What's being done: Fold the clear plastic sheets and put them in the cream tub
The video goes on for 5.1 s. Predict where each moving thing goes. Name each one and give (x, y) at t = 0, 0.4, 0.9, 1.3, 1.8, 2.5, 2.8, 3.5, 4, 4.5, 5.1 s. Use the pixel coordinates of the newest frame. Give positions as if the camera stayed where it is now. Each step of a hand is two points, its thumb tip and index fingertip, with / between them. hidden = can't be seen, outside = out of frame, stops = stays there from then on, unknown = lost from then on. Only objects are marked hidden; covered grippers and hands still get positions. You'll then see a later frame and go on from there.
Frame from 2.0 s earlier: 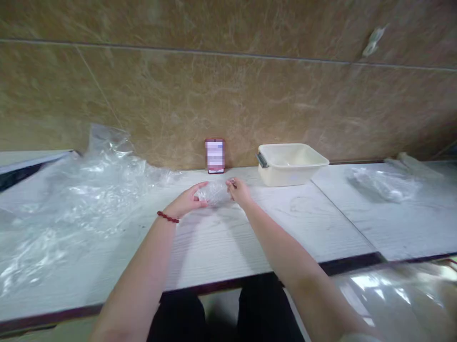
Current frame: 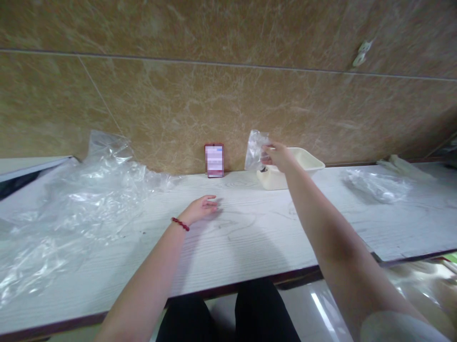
clear plastic sheet: (256, 151) (271, 157) (286, 164) hidden hidden hidden hidden hidden hidden hidden hidden
clear plastic sheet: hidden hidden hidden hidden hidden (134, 184) (160, 179) (205, 189) (206, 202) (205, 183) (209, 206)
left hand: (217, 209)/(217, 198) (215, 209)/(215, 200) (214, 207)/(215, 200) (200, 214)/(202, 205) unknown

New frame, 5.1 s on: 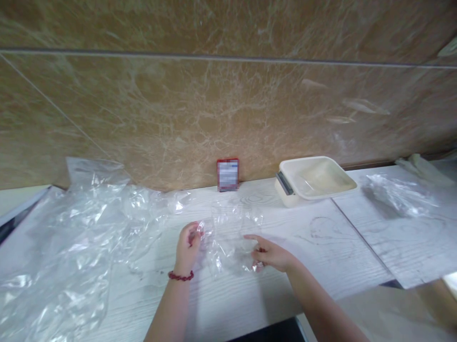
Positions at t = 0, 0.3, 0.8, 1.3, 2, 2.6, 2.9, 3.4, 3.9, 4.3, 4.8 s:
clear plastic sheet: (230, 239) (229, 242) (234, 246) (238, 252) (242, 262) (245, 267) (245, 268) (244, 259) (235, 239) (241, 258) (239, 251)
left hand: (201, 234)/(198, 226) (202, 239)/(200, 231) (212, 245)/(212, 234) (215, 270)/(212, 255) (223, 274)/(225, 268) (229, 279)/(229, 270) (230, 288)/(229, 280) (232, 282)/(233, 270) (231, 252)/(225, 227) (229, 300)/(229, 278) (207, 248)/(197, 241)
right hand: (252, 255)/(246, 239) (252, 257)/(248, 241) (254, 258)/(256, 238) (261, 266)/(265, 244) (264, 275)/(259, 263) (266, 269)/(262, 262) (265, 265)/(262, 261) (264, 246)/(258, 239) (242, 231)/(244, 212) (266, 257)/(260, 249) (246, 263)/(236, 257)

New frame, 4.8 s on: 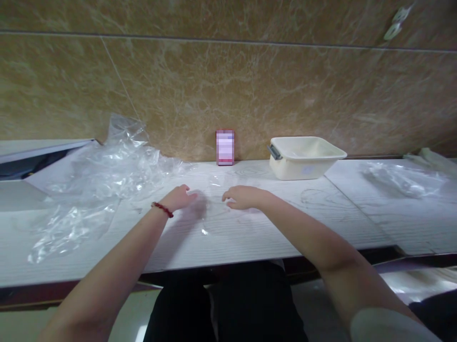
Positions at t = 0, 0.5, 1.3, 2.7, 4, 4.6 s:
left hand: (198, 195)/(191, 193) (198, 190)/(195, 189) (205, 186)/(203, 186) (211, 210)/(209, 203) (210, 216)/(213, 197) (205, 211)/(205, 188)
right hand: (230, 205)/(222, 202) (213, 202)/(210, 197) (209, 200)/(206, 185) (226, 197)/(219, 202) (237, 194)/(227, 199) (251, 181)/(239, 175)

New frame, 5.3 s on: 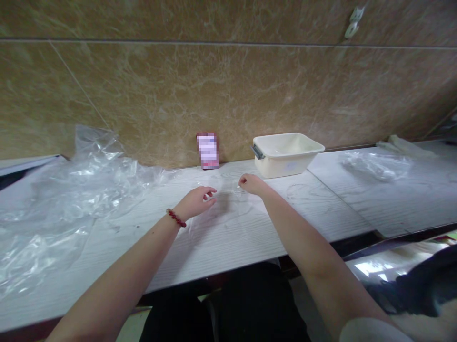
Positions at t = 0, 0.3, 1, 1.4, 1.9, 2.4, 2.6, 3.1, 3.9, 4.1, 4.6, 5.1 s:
clear plastic sheet: (220, 205) (222, 203) (222, 205) (221, 206) (222, 206) (221, 206) (221, 206) (221, 206) (218, 207) (217, 207) (218, 207) (216, 194)
left hand: (216, 199)/(217, 193) (227, 184)/(226, 180) (226, 193)/(223, 190) (219, 192)/(223, 189) (222, 194)/(222, 191) (219, 193)/(221, 191) (218, 193)/(220, 190) (230, 207)/(230, 197) (192, 239)/(198, 229) (189, 251)/(196, 237) (193, 229)/(195, 230) (194, 189)/(193, 192)
right hand: (241, 184)/(240, 186) (232, 186)/(232, 183) (229, 189)/(225, 186) (238, 195)/(233, 193) (238, 202)/(232, 196) (235, 202)/(231, 196) (235, 204)/(231, 195) (236, 205)/(231, 194) (238, 207)/(231, 194) (237, 208)/(230, 195) (236, 201)/(230, 195) (244, 203)/(229, 194)

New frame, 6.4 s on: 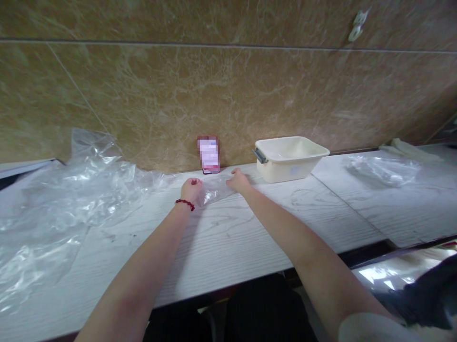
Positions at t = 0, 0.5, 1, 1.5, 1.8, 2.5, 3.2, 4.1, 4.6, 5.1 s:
clear plastic sheet: (215, 188) (211, 189) (208, 193) (213, 207) (216, 206) (212, 199) (213, 198) (211, 194) stops
left hand: (202, 182)/(200, 182) (199, 189)/(192, 189) (192, 193)/(190, 191) (205, 213)/(202, 218) (201, 203)/(199, 209) (198, 202)/(195, 190) (196, 201)/(199, 195) (198, 200)/(197, 193) (210, 198)/(215, 191) (214, 201)/(216, 192)
right hand: (228, 183)/(233, 173) (227, 190)/(222, 181) (225, 199)/(220, 191) (229, 223)/(221, 211) (226, 201)/(224, 197) (226, 199)/(221, 185) (226, 189)/(227, 188) (224, 187)/(223, 186) (225, 185)/(224, 185) (225, 180)/(228, 186)

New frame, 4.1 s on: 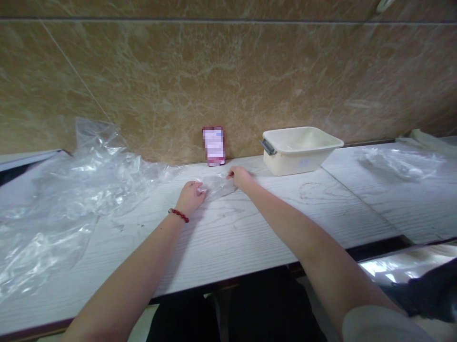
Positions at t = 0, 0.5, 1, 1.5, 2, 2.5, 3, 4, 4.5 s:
left hand: (204, 192)/(203, 185) (216, 190)/(221, 184) (220, 193)/(222, 184) (220, 193)/(222, 184) (196, 178)/(199, 173) unknown
right hand: (230, 179)/(229, 178) (231, 177)/(230, 177) (231, 172)/(234, 179) (228, 188)/(230, 185) (234, 191)/(234, 190) (229, 192)/(230, 182) (228, 191)/(231, 180) unknown

